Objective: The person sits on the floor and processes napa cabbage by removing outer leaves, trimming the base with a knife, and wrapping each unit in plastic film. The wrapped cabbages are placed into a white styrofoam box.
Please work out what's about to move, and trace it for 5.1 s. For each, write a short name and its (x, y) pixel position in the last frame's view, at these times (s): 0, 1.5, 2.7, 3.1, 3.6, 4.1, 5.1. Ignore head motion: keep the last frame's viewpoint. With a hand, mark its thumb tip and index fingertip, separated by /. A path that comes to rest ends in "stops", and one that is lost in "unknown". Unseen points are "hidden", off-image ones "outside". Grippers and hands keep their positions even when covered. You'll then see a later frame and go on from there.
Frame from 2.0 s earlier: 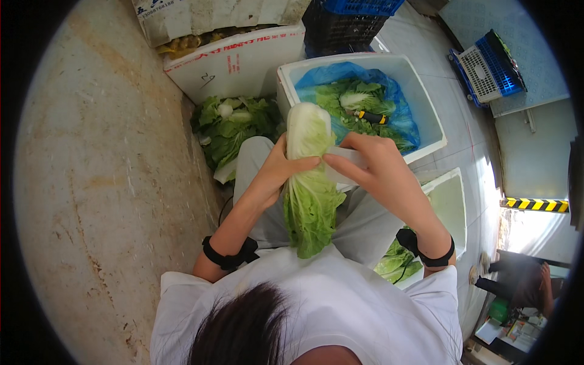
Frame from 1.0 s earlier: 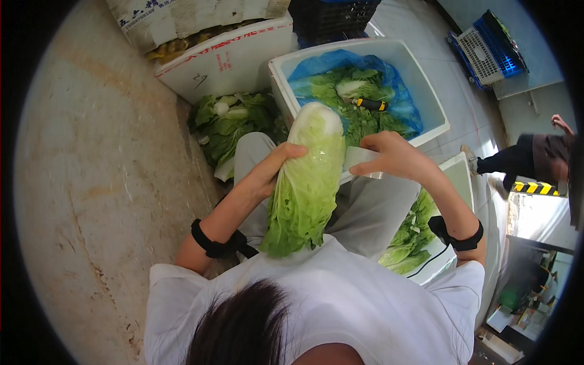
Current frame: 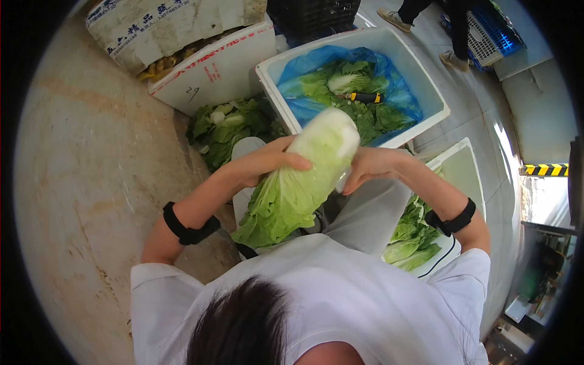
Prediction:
pale green napa cabbage: (299, 178) (290, 190) (289, 164) (293, 167) (315, 182) (316, 204) (296, 187)
roll of clear plastic film: (345, 178) (283, 132) (367, 152) (361, 173) hidden hidden (312, 130)
left hand: (312, 168)/(321, 148) (312, 181)/(313, 158) (283, 135)/(302, 136) (282, 149)/(306, 134) (324, 180)/(338, 149) (331, 221)/(344, 169) (316, 195)/(314, 151)
right hand: (341, 182)/(329, 175) (289, 142)/(281, 128) (354, 159)/(366, 162) (361, 187)/(366, 169) (355, 174)/(345, 154) (341, 158)/(333, 166) (316, 135)/(314, 127)

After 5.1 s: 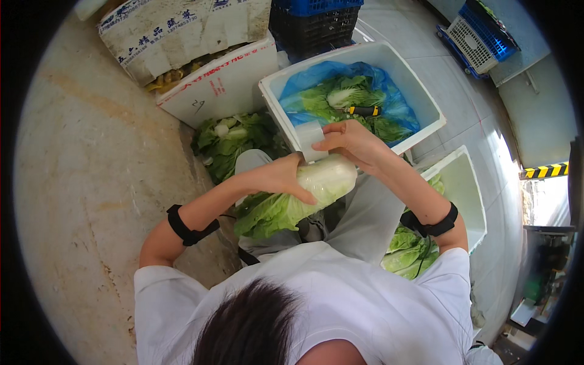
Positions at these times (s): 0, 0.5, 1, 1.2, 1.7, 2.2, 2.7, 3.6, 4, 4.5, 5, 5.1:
pale green napa cabbage: (297, 195) (301, 182) (297, 172) (296, 175) (290, 171) (295, 175) (300, 184) (300, 197) (296, 198) (291, 191) (293, 177) (297, 182)
roll of clear plastic film: (311, 141) (313, 125) (344, 149) (349, 152) (353, 157) (354, 170) (346, 192) (324, 140) (318, 141) (318, 140) (351, 158) (350, 161)
left hand: (315, 202)/(314, 161) (324, 161)/(320, 148) (301, 144)/(312, 148) (297, 142)/(312, 146) (284, 139)/(302, 145) (286, 142)/(307, 148) (310, 165)/(324, 160) (321, 211)/(312, 163) (318, 203)/(321, 159) (323, 168)/(320, 148) (302, 152)/(308, 157) (304, 156)/(312, 160)
right hand: (315, 145)/(313, 138) (305, 124)/(308, 123) (334, 140)/(339, 143) (331, 147)/(339, 149) (341, 162)/(356, 150) (347, 175)/(363, 168) (344, 189)/(332, 183) (333, 146)/(319, 142) (325, 157)/(314, 140) (316, 150)/(318, 140) (338, 152)/(351, 155) (335, 158)/(351, 159)

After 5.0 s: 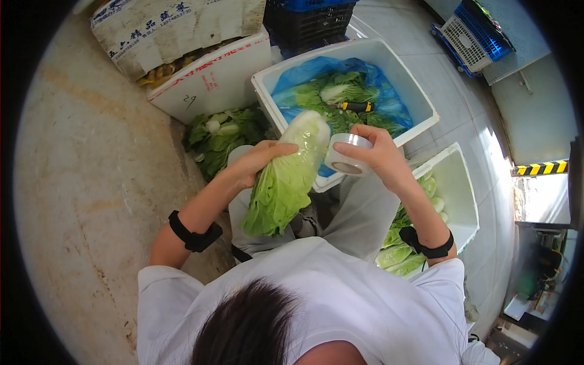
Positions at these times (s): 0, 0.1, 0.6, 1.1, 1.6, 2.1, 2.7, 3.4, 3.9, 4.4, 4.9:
pale green napa cabbage: (287, 173) (292, 179) (292, 168) (289, 174) (294, 169) (297, 168) (305, 171) (274, 179) (272, 191) (283, 183) (224, 146)
roll of clear plastic film: (349, 154) (347, 158) (355, 149) (355, 150) (354, 147) (354, 143) (335, 145) (343, 127) (345, 130) (332, 133) (357, 125)
left hand: (298, 148)/(303, 153) (299, 152)/(307, 156) (283, 135)/(305, 142) (261, 137)/(303, 135) (287, 143)/(291, 124) (263, 123)/(297, 123) (299, 146)/(295, 130) (226, 118)/(295, 117) (215, 131)/(293, 121) (227, 130)/(289, 117) (142, 90)/(220, 42)
right hand: (336, 148)/(348, 151) (333, 154)/(348, 155) (343, 143)/(353, 148) (338, 159)/(361, 148) (334, 157)/(359, 143) (339, 142)/(356, 134) (320, 147)/(337, 138) (339, 106)/(336, 115) (342, 115)/(339, 111) (328, 118)/(327, 119) (348, 122)/(358, 113)

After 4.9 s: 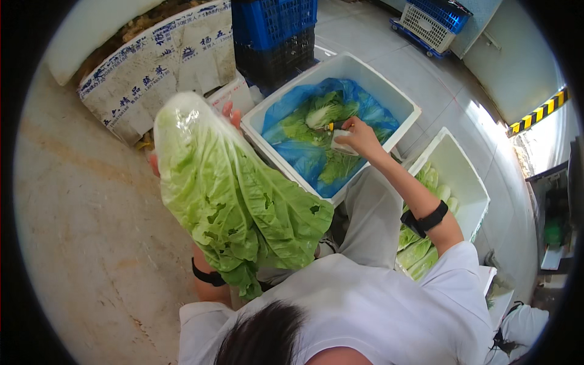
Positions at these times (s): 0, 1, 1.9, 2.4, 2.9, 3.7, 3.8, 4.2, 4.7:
pale green napa cabbage: (230, 192) (305, 196) (498, 188) (469, 149) (459, 170) (429, 170) (427, 170) (435, 171) (432, 175)
left hand: (147, 156)/(203, 102) (273, 176)/(291, 157) (423, 114)/(417, 127) (458, 123)/(450, 127) (446, 155)/(438, 149) (448, 142)/(479, 132) (443, 140)/(466, 126) (414, 131)/(427, 116) (397, 132)/(407, 120)
right hand: (335, 142)/(343, 131) (320, 155)/(307, 157) (497, 170)/(499, 166) (461, 117)/(453, 120) (456, 155)/(444, 159) (431, 161)/(426, 170) (430, 162)/(426, 172) (438, 165)/(431, 170) (436, 169)/(429, 174)

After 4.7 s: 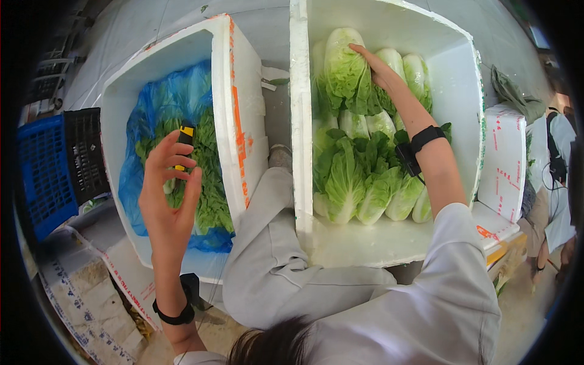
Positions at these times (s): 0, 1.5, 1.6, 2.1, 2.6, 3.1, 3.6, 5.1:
pale green napa cabbage: (349, 72) (337, 74) (336, 73) (341, 73) (341, 73) hidden hidden hidden
leafy green napa cabbage: (159, 166) (159, 166) (159, 166) (159, 166) (159, 166) (159, 166) (154, 165) outside
left hand: (194, 170)/(176, 131) (194, 169)/(181, 135) (191, 172)/(177, 138) (155, 212)/(142, 192) (170, 223)/(163, 214) (181, 176)/(165, 177) (178, 166)/(164, 169) (114, 330)/(128, 311)
right hand: (348, 47)/(348, 54) (326, 43)/(342, 48) (324, 44)/(342, 45) (342, 31)/(357, 40) (211, 129)/(211, 119) (214, 165)/(221, 149) (216, 160)/(225, 149) (147, 312)/(99, 327)

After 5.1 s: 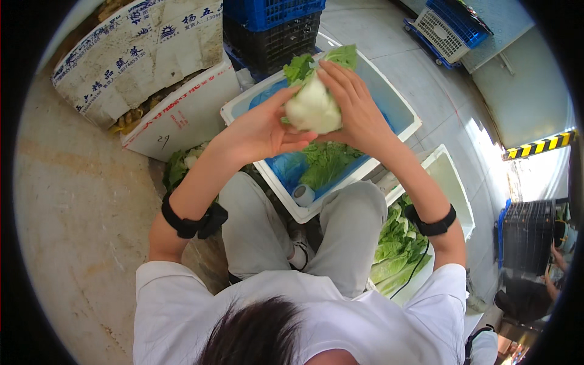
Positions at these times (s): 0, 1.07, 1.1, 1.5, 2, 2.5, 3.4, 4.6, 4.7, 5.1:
leafy green napa cabbage: (317, 99) (328, 99) (328, 99) (329, 102) (320, 98) (361, 101) (281, 141) (309, 129) (306, 130) (300, 121)
outer cabbage leaf with broad white stalk: hidden (266, 113) (264, 113) (246, 122) (237, 141) (193, 187) hidden hidden hidden hidden
outer cabbage leaf with long white rib: hidden hidden hidden hidden hidden hidden hidden (248, 176) (247, 175) (227, 172)
left hand: (291, 85)/(312, 108) (300, 96)/(295, 69) (300, 95)/(295, 69) (286, 97)/(282, 82) (265, 114)/(263, 98) (189, 172)/(174, 158) (281, 118)/(261, 88) (246, 120)/(270, 138) (254, 125)/(271, 134) (261, 140)/(266, 130)
right hand: (322, 130)/(322, 72) (320, 106)/(332, 59) (319, 106)/(332, 59) (318, 108)/(332, 58) (319, 105)/(319, 63) (366, 75)/(363, 55) (322, 68)/(314, 78) (309, 110)/(310, 83) (305, 117)/(308, 82) (305, 141)/(295, 88)

